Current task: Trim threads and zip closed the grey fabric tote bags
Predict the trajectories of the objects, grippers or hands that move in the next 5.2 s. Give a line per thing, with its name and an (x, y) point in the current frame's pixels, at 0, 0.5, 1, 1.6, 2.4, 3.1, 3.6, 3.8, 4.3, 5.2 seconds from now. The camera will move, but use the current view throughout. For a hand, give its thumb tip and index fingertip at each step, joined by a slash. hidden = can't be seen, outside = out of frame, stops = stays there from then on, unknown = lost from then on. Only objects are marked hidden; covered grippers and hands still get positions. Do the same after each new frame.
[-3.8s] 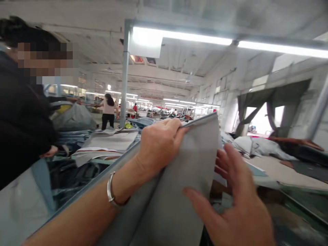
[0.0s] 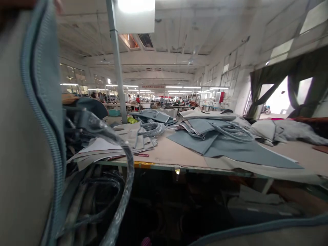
blue-grey fabric tote bag: hidden (170, 209) (170, 201) (169, 191) (170, 187) (171, 187) (171, 185) (172, 185) (172, 183) (174, 183)

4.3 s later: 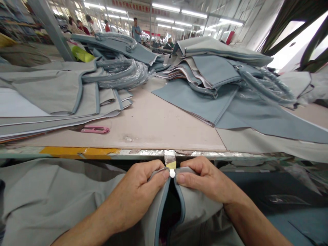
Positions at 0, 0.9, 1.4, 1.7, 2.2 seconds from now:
blue-grey fabric tote bag: (156, 212) (162, 209) (163, 208) (163, 207) (160, 205)
left hand: (170, 169)/(160, 188) (170, 168)/(160, 188) (169, 170)/(161, 190) (168, 166)/(160, 185) (166, 177)/(159, 186)
right hand: (176, 186)/(194, 186) (176, 178)/(192, 186) (176, 175)/(192, 186) (176, 170)/(192, 181) (178, 177)/(185, 181)

